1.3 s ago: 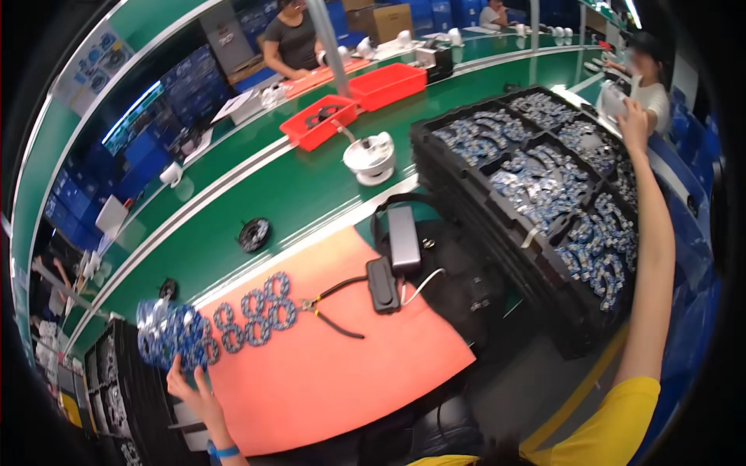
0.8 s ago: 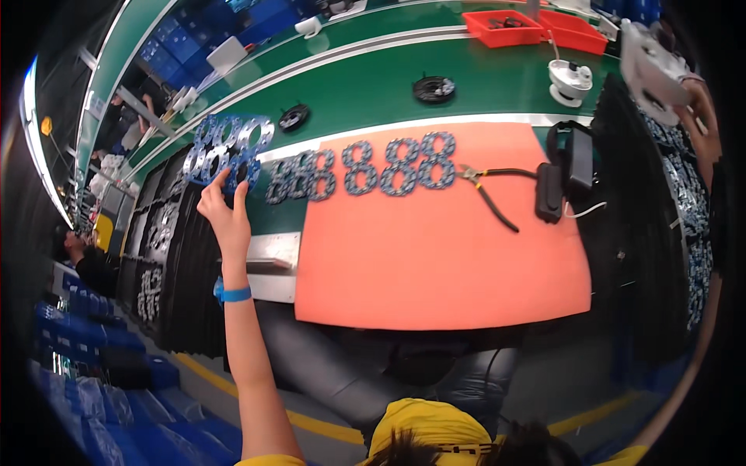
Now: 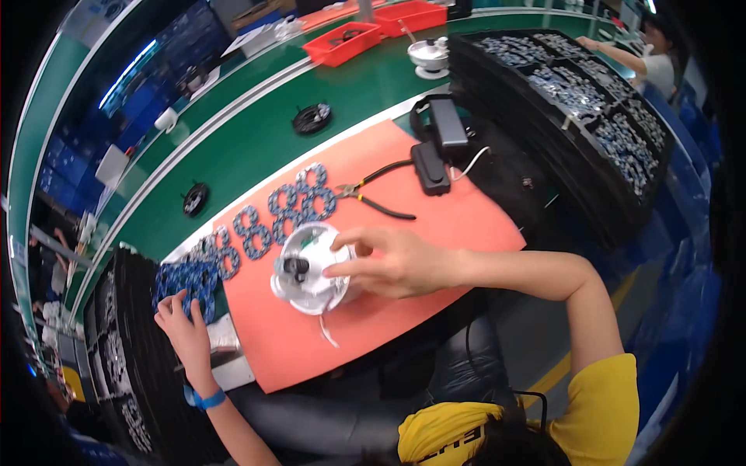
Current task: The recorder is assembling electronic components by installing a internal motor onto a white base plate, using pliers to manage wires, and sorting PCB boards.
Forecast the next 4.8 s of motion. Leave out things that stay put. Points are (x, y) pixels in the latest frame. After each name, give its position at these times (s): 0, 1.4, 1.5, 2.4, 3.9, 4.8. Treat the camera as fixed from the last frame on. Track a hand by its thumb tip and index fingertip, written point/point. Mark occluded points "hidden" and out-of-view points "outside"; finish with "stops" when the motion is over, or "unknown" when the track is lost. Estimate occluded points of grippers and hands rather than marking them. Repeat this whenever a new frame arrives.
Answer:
black and yellow cutting pliers: (364, 192) (431, 171) (433, 163) (430, 171) (409, 196) (395, 261)
white round motor housing: (312, 268) (331, 268) (327, 268) (290, 280) (351, 256) (345, 254)
left hand: (196, 305)/(186, 297) (348, 297)/(343, 287) (341, 291)/(336, 281) (298, 354)/(303, 349) (351, 270)/(347, 269) (342, 267)/(335, 265)
right hand: (359, 277)/(339, 262) (438, 183)/(421, 178) (438, 173)/(417, 172) (438, 193)/(422, 178) (420, 222)/(406, 179) (434, 267)/(411, 242)

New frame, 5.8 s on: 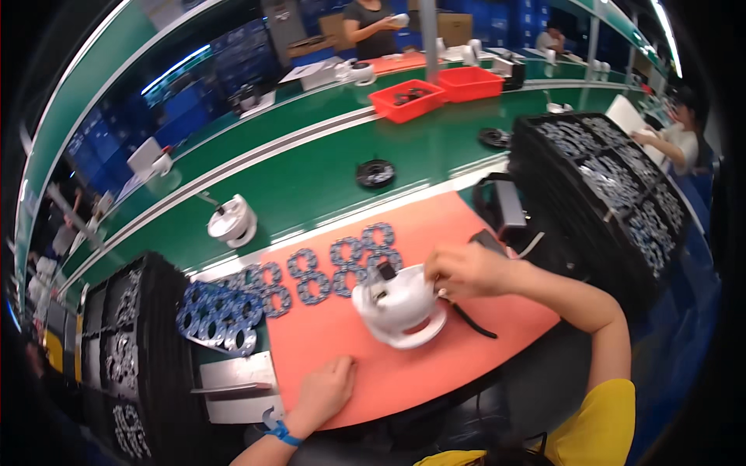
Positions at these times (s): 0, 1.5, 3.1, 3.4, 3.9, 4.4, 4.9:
black and yellow cutting pliers: (456, 305) (456, 305) (451, 292) (478, 284) (452, 303) (379, 307) (372, 311)
white round motor housing: (399, 304) (475, 125) stops
white round motor housing: (232, 220) (250, 210) (383, 344) stops
left hand: (353, 368)/(349, 365) (344, 346)/(341, 341) (274, 343)/(276, 336) (307, 347)/(302, 335) (353, 354)/(335, 352) (335, 340)/(329, 339) (336, 337)/(332, 335)
right hand: (439, 284)/(433, 278) (292, 212)/(283, 209) (467, 318)/(473, 293) (484, 307)/(486, 282) (484, 308)/(471, 278) (414, 297)/(385, 277) (404, 301)/(378, 281)

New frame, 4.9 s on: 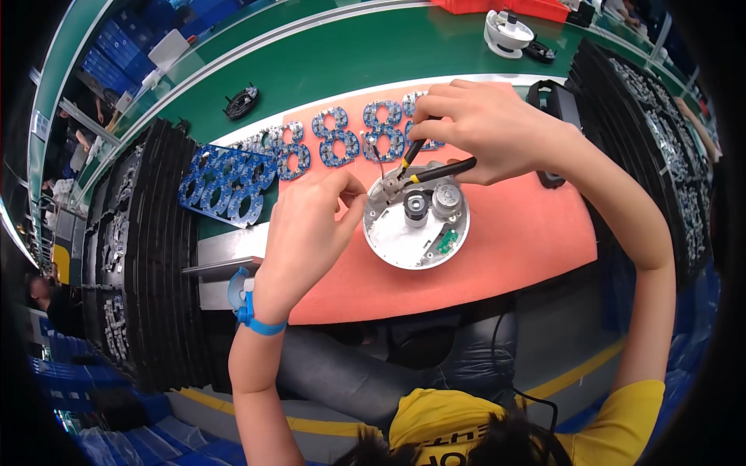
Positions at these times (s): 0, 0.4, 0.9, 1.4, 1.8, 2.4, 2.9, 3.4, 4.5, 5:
black and yellow cutting pliers: (409, 174) (411, 174) (488, 201) stops
white round motor housing: (416, 217) (416, 217) (416, 217) (411, 190) (450, 45) (557, 41) stops
left hand: (360, 200)/(354, 198) (350, 193)/(343, 191) (335, 234)/(328, 231) (344, 235)/(338, 228) (341, 236)/(339, 228) (358, 230)/(357, 219) (307, 234)/(306, 229) (343, 224)/(338, 198) (358, 232)/(343, 207) (380, 238)/(369, 202)
right hand: (448, 173)/(423, 137) (455, 160)/(437, 139) (509, 218)/(495, 177) (457, 219)/(452, 211) (446, 55)/(449, 54) (674, 90)/(675, 85) unknown

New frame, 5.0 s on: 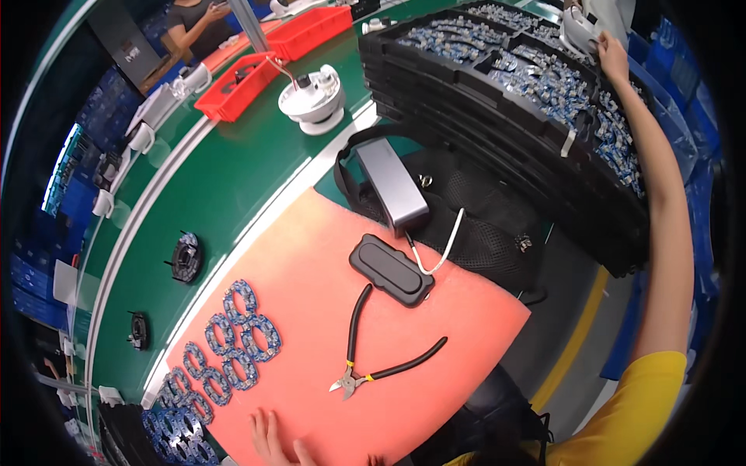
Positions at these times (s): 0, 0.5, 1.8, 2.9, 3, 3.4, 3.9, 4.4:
black and yellow cutting pliers: (361, 370) (361, 370) (361, 370) (378, 401) (376, 411) (362, 452) (357, 461) outside
white round motor housing: (580, 31) (593, 21) (282, 437) (281, 436) (280, 436) (281, 445) (283, 452) (282, 458)
left hand: (302, 435)/(272, 413) (283, 436)/(284, 417) outside/(244, 463) outside outside outside outside outside
right hand: (599, 41)/(601, 37) (611, 37)/(614, 35) (382, 416)/(323, 394) (428, 396)/(387, 363) (426, 406)/(386, 373) (414, 437)/(370, 415) (410, 440)/(363, 420) (365, 441)/(318, 428)

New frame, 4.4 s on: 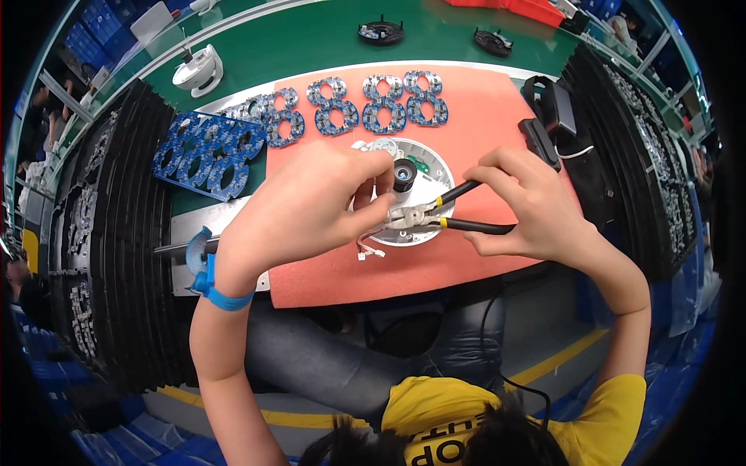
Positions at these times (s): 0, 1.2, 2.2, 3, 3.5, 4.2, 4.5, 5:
black and yellow cutting pliers: (441, 213) (535, 162) stops
white round motor housing: (404, 191) (399, 197) (404, 22) (424, 22) (449, 17) (468, 14) (475, 14) (469, 20)
left hand: (384, 196)/(378, 191) (340, 239)/(336, 222) (353, 216)/(349, 210) (359, 223)/(359, 216) (373, 211)/(370, 205) (373, 219)/(375, 210) stops
right hand: (481, 228)/(479, 176) (456, 208)/(443, 197) (428, 37)/(427, 27) (583, 93)/(586, 85) (478, 46)/(474, 34) (474, 49)/(471, 44) (481, 50)/(479, 46) (480, 57)/(480, 54)

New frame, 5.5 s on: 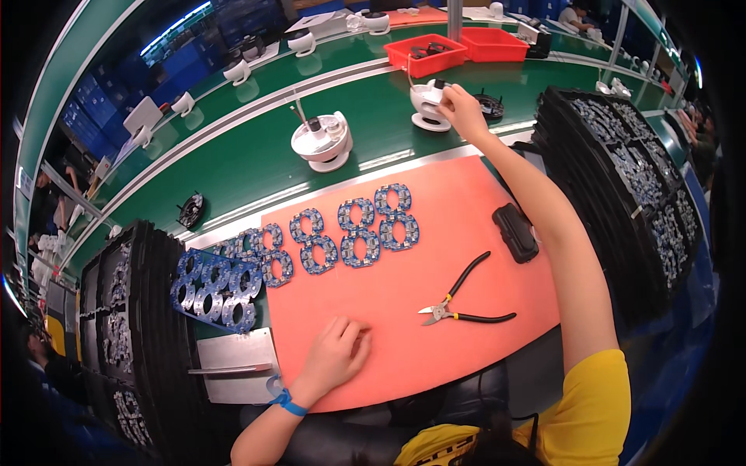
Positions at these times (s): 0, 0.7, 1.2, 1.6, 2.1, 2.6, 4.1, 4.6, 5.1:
black and yellow cutting pliers: (452, 308) (452, 308) (452, 308) (452, 302) (390, 244) (342, 271) (445, 309) stops
white round motor housing: (430, 105) (447, 132) stops
white round motor housing: (322, 141) (331, 141) (342, 312) (352, 307) (352, 307) (352, 307) (350, 308) (391, 117) (413, 129)
left hand: (367, 336)/(366, 329) (362, 332)/(360, 324) (293, 321)/(289, 313) (323, 323)/(306, 308) (299, 299)/(292, 289) (299, 293)/(292, 290) (323, 328)/(320, 315) (327, 324)/(324, 306) unknown
right hand: (443, 109)/(447, 105) (366, 144)/(362, 142) (399, 315)/(384, 321) (490, 324)/(463, 267) (444, 246)/(412, 206) (396, 256)/(354, 225) (411, 305)/(396, 300) (406, 119)/(407, 113) (449, 181)/(446, 170)

